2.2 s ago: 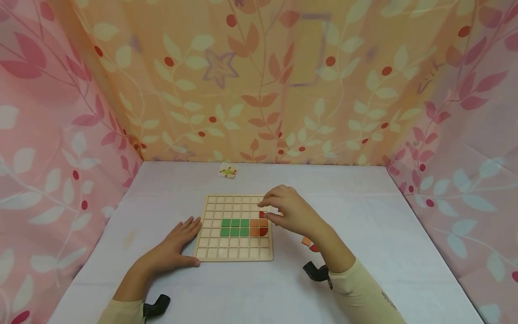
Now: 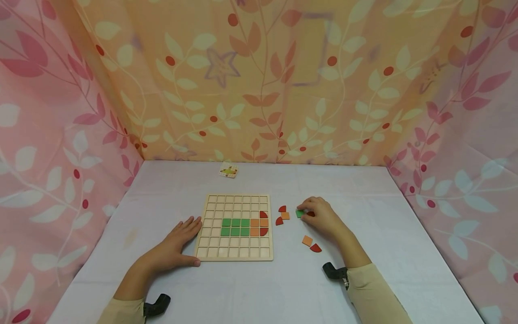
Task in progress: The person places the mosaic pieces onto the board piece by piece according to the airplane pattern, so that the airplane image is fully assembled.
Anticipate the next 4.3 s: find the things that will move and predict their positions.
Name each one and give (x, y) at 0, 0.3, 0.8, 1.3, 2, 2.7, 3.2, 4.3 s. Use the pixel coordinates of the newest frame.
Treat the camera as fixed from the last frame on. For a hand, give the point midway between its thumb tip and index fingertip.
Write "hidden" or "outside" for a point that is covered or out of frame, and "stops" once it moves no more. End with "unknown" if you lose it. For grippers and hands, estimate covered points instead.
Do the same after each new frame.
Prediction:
green square tile: (299, 214) (300, 214) (300, 215) (297, 212) (290, 208) (258, 207) (238, 214) (217, 228)
right hand: (299, 214) (298, 215) (298, 216) (295, 214) (288, 210) (255, 210) (235, 215) (213, 230)

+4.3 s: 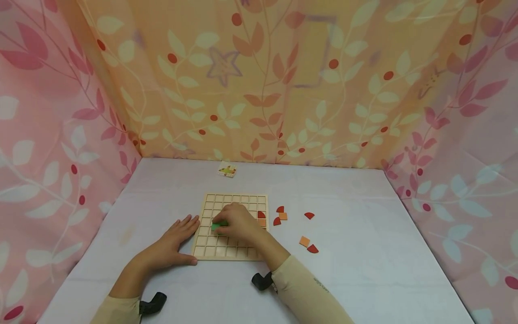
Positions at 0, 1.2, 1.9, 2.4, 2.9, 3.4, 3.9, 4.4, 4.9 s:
right hand: (211, 229) (208, 233) (214, 228) (233, 219) (256, 210) (270, 203) (275, 206) (277, 208) (277, 209)

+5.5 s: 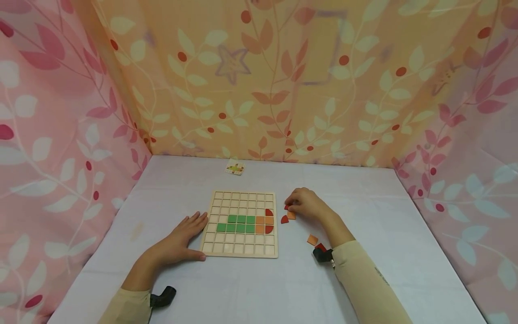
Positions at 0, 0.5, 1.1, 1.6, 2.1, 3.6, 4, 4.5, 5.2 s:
red quarter-circle tile: (287, 206) (287, 205) (276, 200) (260, 201) (242, 205) (222, 218) stops
right hand: (286, 208) (286, 207) (274, 203) (258, 204) (239, 208) (219, 219) (219, 221) (219, 221) (222, 218)

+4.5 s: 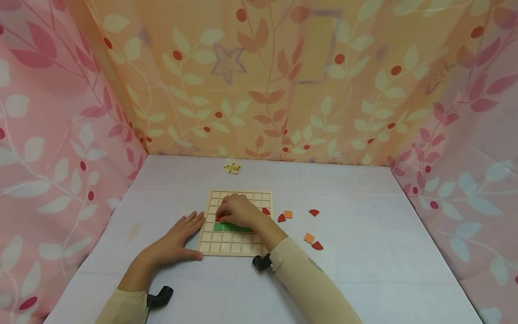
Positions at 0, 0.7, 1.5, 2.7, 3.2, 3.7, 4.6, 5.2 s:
red quarter-circle tile: (282, 218) (282, 218) hidden (282, 219) (281, 218) (281, 219) (279, 216) (271, 211)
right hand: (216, 221) (219, 217) (259, 210) (281, 218) (280, 219) (280, 220) (278, 218) (270, 214)

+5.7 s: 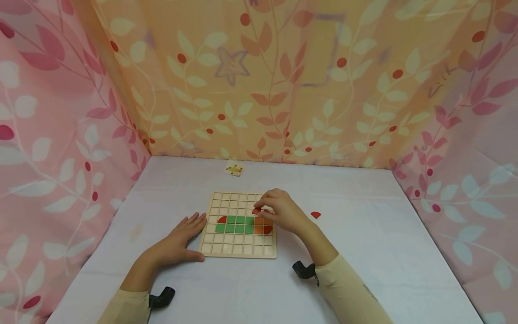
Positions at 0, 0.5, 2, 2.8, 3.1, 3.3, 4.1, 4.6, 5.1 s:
red quarter-circle tile: (257, 212) (238, 215) (211, 226) stops
right hand: (255, 213) (235, 217) (209, 227) (207, 230) (207, 230) (209, 228) (240, 212) (271, 210) (292, 212)

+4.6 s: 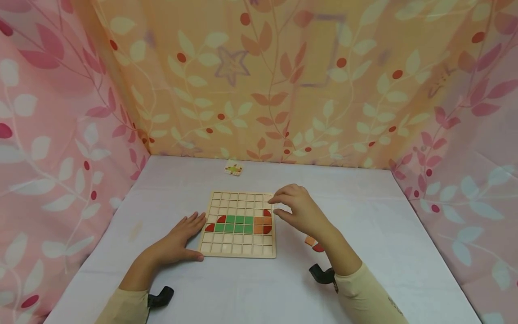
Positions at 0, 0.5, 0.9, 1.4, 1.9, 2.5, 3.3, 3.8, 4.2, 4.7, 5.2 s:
orange square tile: (291, 218) (291, 218) (291, 218) (292, 218) (291, 218) (292, 219) (287, 214) (271, 206) (257, 204) (241, 206) (241, 210)
right hand: (271, 209) (291, 212) (293, 213) (292, 217) (290, 218) (290, 220) (285, 215) (269, 207) (255, 206) (238, 207) (238, 210)

